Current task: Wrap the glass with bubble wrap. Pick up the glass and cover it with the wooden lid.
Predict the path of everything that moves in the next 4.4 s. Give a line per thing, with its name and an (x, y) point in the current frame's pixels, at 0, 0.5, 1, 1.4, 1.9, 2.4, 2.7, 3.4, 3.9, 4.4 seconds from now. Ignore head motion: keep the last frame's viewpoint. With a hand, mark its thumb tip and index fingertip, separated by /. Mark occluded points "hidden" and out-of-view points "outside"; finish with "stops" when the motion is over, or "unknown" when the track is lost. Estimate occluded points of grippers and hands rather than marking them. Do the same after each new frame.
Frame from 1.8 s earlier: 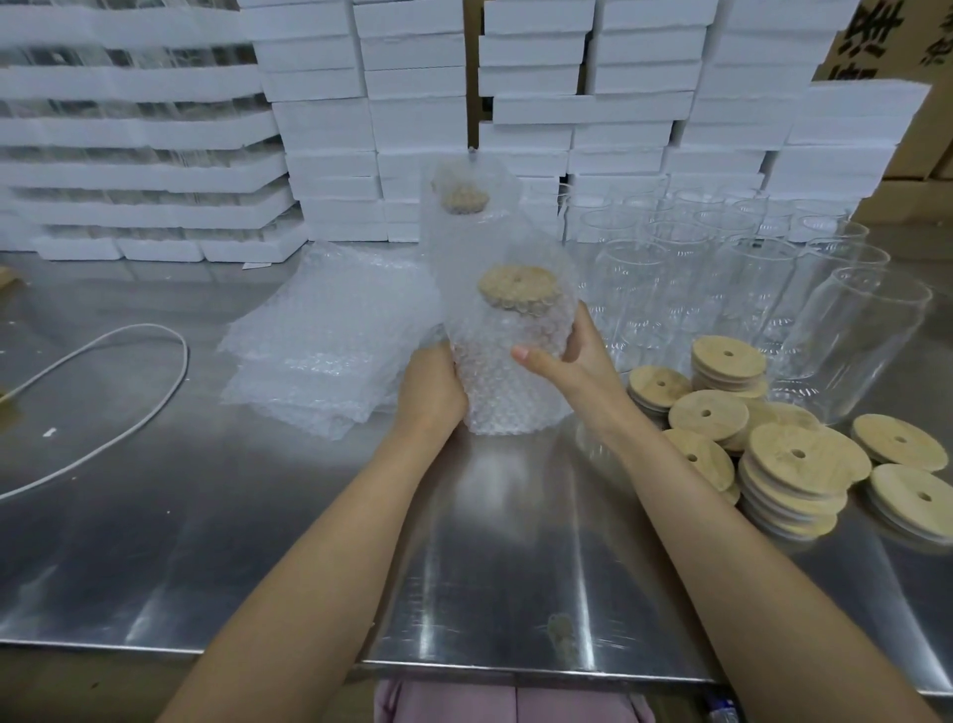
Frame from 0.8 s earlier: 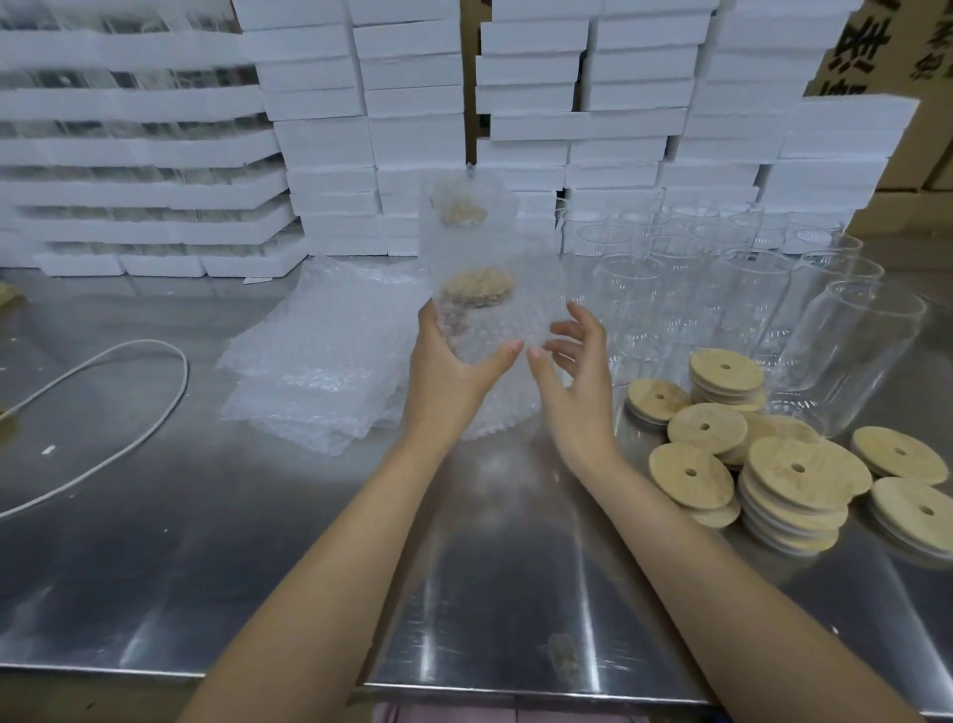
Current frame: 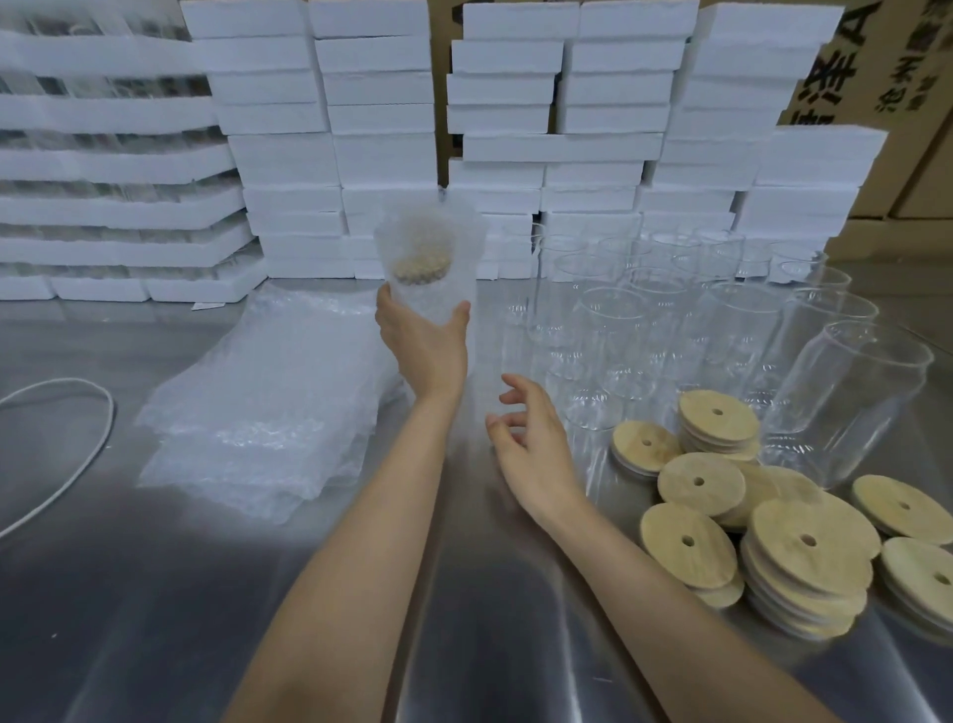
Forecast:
clear drinking glass: (515, 283) (515, 283) (526, 270) (524, 271) (530, 167) (477, 358) (502, 394) (494, 390) (514, 409) (527, 408)
left hand: (465, 300)/(387, 284) (471, 298)/(391, 259) (521, 269)/(527, 233) (514, 262)/(528, 231) (519, 179)/(536, 124) (440, 297)/(474, 246) (443, 359)/(445, 316) (495, 393)/(472, 356) (477, 385)/(546, 418) (485, 388)/(550, 431)
right hand: (496, 415)/(501, 375) (492, 424)/(488, 386) (489, 432)/(475, 414) (488, 432)/(470, 415) (490, 432)/(473, 410) (542, 371)/(480, 382) (534, 379)/(488, 382) (531, 385)/(523, 354) (562, 371)/(505, 368) (573, 362)/(520, 362)

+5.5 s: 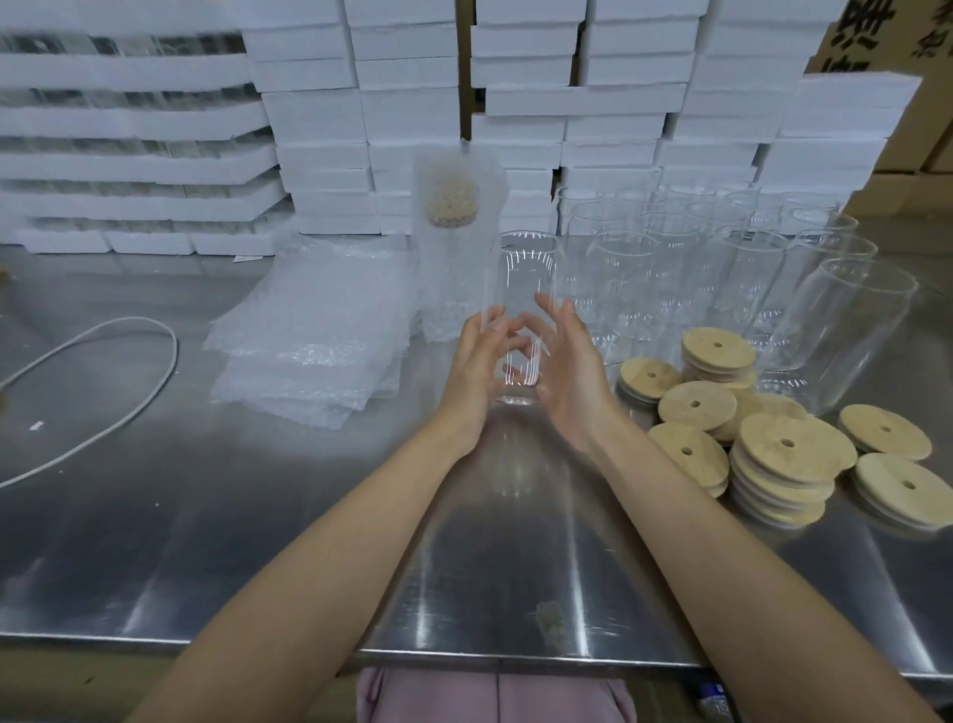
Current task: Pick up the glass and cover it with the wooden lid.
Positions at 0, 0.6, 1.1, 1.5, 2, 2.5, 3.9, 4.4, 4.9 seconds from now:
clear drinking glass: (523, 319) (520, 320) (503, 345) (503, 338) (505, 349) (520, 313) (498, 322) (495, 322) (530, 342)
round wooden lid: (649, 377) (649, 377) (649, 377) (649, 377) (649, 377) (649, 377) (630, 378) (556, 341) (587, 256)
left hand: (509, 321)/(512, 308) (466, 314)/(497, 307) (474, 330)/(488, 331) (464, 323)/(489, 330) (456, 290)/(497, 300) (480, 305)/(527, 331) (529, 357)/(452, 283) (524, 356)/(458, 297) (558, 381)/(500, 298)
right hand: (558, 300)/(527, 292) (511, 340)/(551, 287) (485, 371)/(528, 297) (485, 374)/(528, 294) (532, 300)/(484, 305) (556, 298)/(484, 325) (557, 392)/(545, 359) (554, 314)/(545, 336) (572, 272)/(583, 247)

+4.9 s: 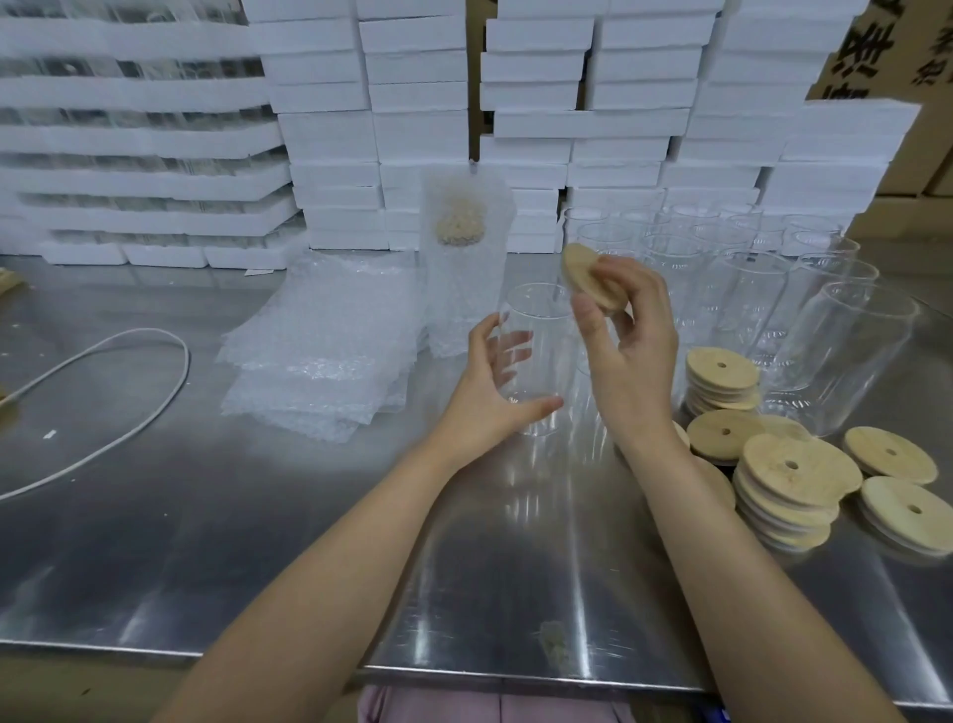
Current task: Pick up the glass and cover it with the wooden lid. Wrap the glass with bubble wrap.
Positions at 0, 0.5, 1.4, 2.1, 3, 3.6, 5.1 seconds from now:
clear drinking glass: (536, 359) (538, 365) (516, 342) (517, 344) (543, 335) (535, 324) (503, 335)
round wooden lid: (593, 277) (542, 296) (519, 280) (522, 280) (575, 282) (604, 277) (562, 330)
bubble wrap bag: (328, 316) (328, 316) (328, 310) (382, 346) (420, 373) (426, 370) (484, 335)
left hand: (563, 399)/(507, 316) (564, 401)/(513, 314) (366, 328)/(344, 319) (445, 326)/(443, 319) (486, 414)/(475, 396) (480, 402)/(486, 398) (484, 381)/(473, 295)
right hand: (578, 293)/(589, 269) (527, 324)/(534, 297) (486, 374)/(563, 299) (485, 372)/(564, 296) (497, 357)/(619, 279) (504, 345)/(623, 291) (501, 351)/(576, 351)

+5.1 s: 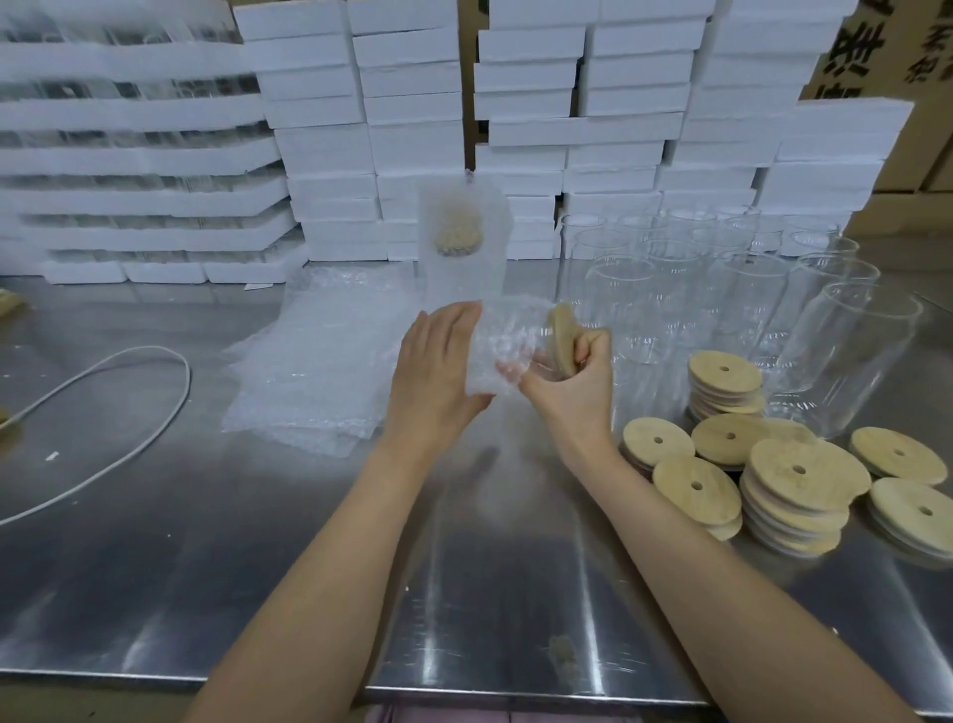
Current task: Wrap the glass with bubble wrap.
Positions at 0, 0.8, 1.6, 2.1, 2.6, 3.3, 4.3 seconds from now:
clear drinking glass: (503, 344) (504, 334) (508, 368) (516, 370) (513, 372) (513, 376) (521, 313)
round wooden lid: (563, 340) (517, 325) (501, 300) (518, 303) (515, 303) (512, 308) (519, 265)
bubble wrap bag: (484, 346) (504, 322) (511, 368) (517, 367) (513, 369) (513, 374) (524, 303)
left hand: (486, 391)/(472, 305) (528, 365)/(455, 286) (502, 336)/(490, 309) (426, 316)/(474, 330) (447, 391)/(457, 395) (513, 347)/(492, 316) (551, 320)/(478, 269)
right hand: (501, 361)/(577, 360) (583, 317)/(575, 313) (528, 333)/(529, 310) (495, 367)/(535, 309) (504, 369)/(519, 316) (521, 334)/(537, 307) (521, 383)/(543, 343)

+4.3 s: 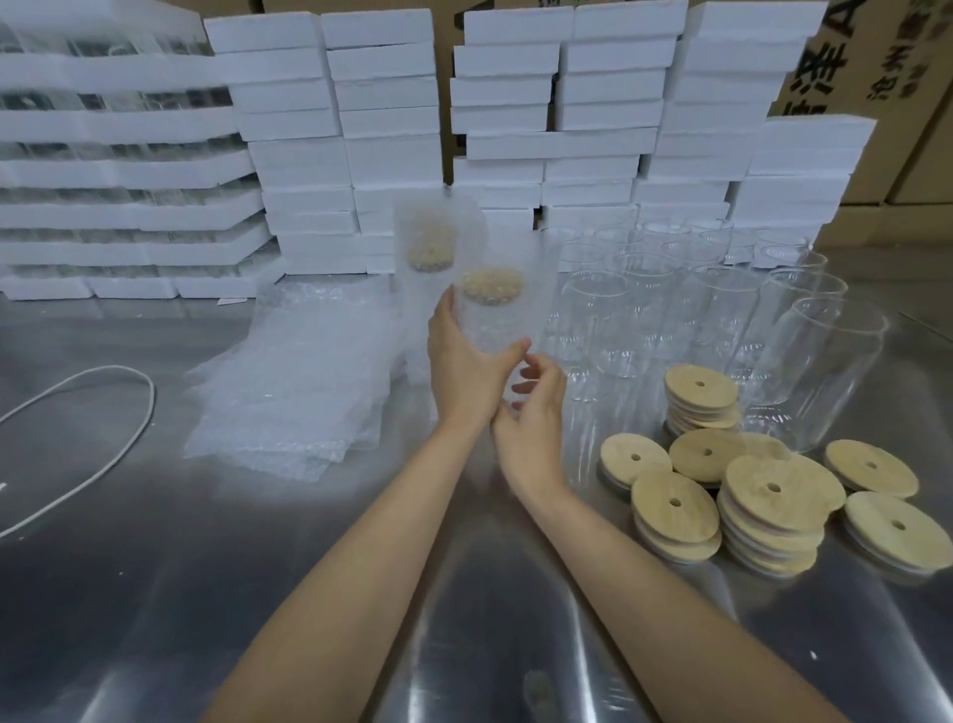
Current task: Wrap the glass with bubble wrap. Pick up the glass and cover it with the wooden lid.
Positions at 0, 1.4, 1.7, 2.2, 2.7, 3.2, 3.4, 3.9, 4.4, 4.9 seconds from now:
clear drinking glass: (494, 331) (494, 253) (489, 268) stops
round wooden lid: (491, 283) (490, 224) stops
bubble wrap bag: (497, 321) (496, 245) (492, 260) stops
clear drinking glass: (591, 335) (591, 335) (591, 335) (591, 335) (589, 335) (538, 352) (513, 362) (501, 361) (518, 370) (517, 371)
left hand: (526, 337)/(451, 286) (513, 251)/(457, 252) (514, 257)/(469, 246) (487, 380)/(502, 354) (496, 409)/(510, 392) (510, 382)/(491, 347) (535, 393)/(482, 343) (494, 354)/(492, 352) (497, 359)/(543, 371) (474, 356)/(501, 350)
right hand: (497, 402)/(518, 360) (504, 407)/(505, 349) (499, 416)/(497, 360) (514, 406)/(508, 385) (558, 387)/(628, 348) (565, 405)/(593, 353) (549, 408)/(541, 368) (543, 383)/(531, 372) (552, 357)/(508, 365) (549, 353)/(545, 335)

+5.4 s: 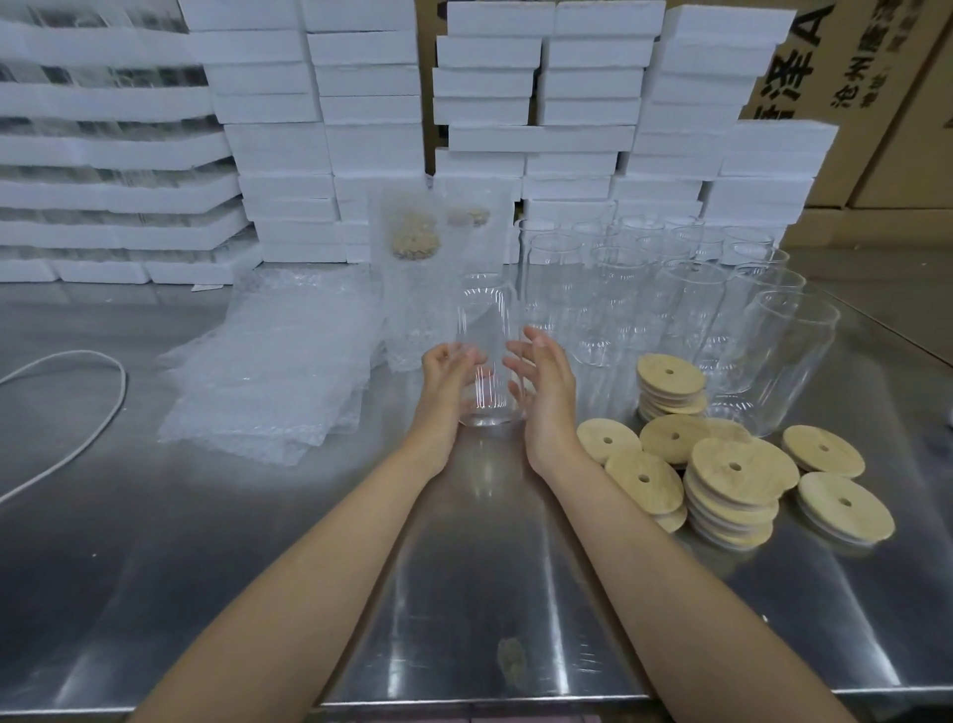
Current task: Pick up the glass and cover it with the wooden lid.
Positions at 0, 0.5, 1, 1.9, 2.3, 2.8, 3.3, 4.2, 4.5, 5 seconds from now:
clear drinking glass: (488, 350) (490, 348) (495, 345) (463, 334) (469, 335) (475, 347) (499, 356) (517, 380) (513, 376) (508, 371)
round wooden lid: (608, 441) (608, 441) (608, 441) (584, 439) (573, 439) (546, 381) (563, 338) (525, 309) (518, 309) (511, 306)
left hand: (478, 345)/(467, 348) (454, 341)/(487, 348) (504, 367)/(472, 333) (514, 375)/(449, 308) (416, 315)/(481, 328) (422, 320)/(501, 346) (526, 380)/(483, 330) (549, 432)/(510, 349) (538, 426)/(499, 345) (412, 311)/(425, 333)
right hand: (533, 336)/(518, 327) (521, 342)/(502, 326) (504, 349)/(528, 318) (586, 461)/(563, 411) (529, 422)/(537, 422) (547, 335)/(543, 397) (561, 307)/(550, 326) (511, 324)/(515, 307) (489, 331)/(509, 308) (483, 352)/(515, 301)

